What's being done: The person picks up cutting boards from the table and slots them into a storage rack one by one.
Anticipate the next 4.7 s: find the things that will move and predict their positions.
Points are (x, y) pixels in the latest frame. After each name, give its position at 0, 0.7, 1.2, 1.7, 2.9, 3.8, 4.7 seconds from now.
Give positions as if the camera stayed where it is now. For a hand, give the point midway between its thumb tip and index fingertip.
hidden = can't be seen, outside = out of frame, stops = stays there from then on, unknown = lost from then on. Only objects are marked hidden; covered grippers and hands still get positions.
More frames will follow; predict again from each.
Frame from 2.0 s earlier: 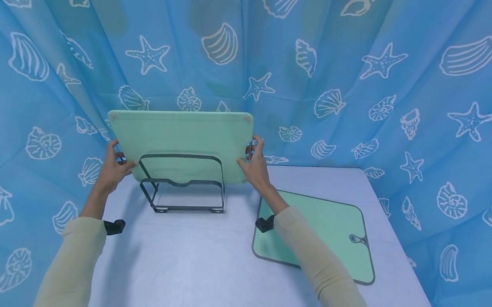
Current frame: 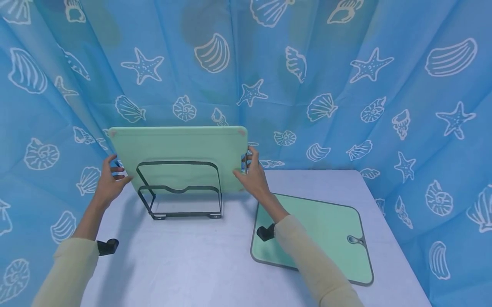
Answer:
left hand: (133, 164) (132, 172) (150, 168) (190, 179) (245, 222) (255, 223) (260, 219)
right hand: (245, 158) (255, 162) (270, 171) (283, 184) (317, 214) (346, 229) (363, 236)

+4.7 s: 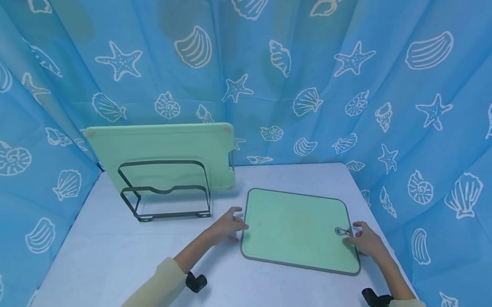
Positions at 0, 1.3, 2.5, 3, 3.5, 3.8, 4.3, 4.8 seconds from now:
green cutting board with gray rim: (298, 229) (298, 229) (302, 229) (300, 234) (300, 231) (296, 229) (291, 225) (284, 216)
left hand: (249, 216) (250, 213) (252, 217) (249, 220) (247, 218) (244, 216) (232, 214) (218, 207)
right hand: (350, 228) (344, 230) (351, 228) (351, 232) (354, 230) (352, 229) (350, 225) (349, 216)

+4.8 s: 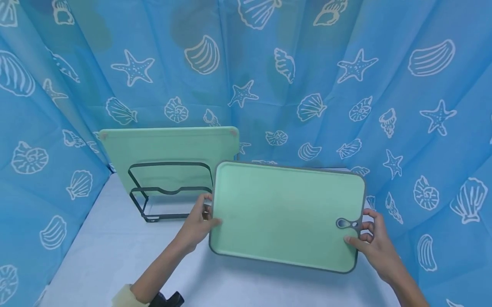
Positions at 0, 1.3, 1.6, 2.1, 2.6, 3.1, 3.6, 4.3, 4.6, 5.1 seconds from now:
green cutting board with gray rim: (288, 217) (244, 181) (229, 170) (207, 156) (191, 145) (173, 140) (167, 140) stops
left hand: (223, 208) (177, 182) (163, 175) (143, 162) (128, 152) (115, 148) stops
right hand: (353, 219) (318, 182) (306, 171) (286, 154) (270, 145) (252, 140) (245, 139) (239, 144) stops

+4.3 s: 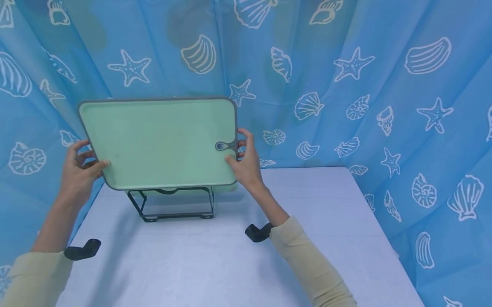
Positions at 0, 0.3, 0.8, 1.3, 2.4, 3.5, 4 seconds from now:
green cutting board with gray rim: (163, 144) (164, 144) (164, 144) (165, 145) (165, 159) (169, 176) (170, 177)
left hand: (110, 149) (112, 150) (113, 147) (115, 148) (117, 161) (125, 179) (128, 180)
right hand: (236, 143) (236, 144) (235, 143) (234, 144) (232, 156) (233, 172) (234, 175)

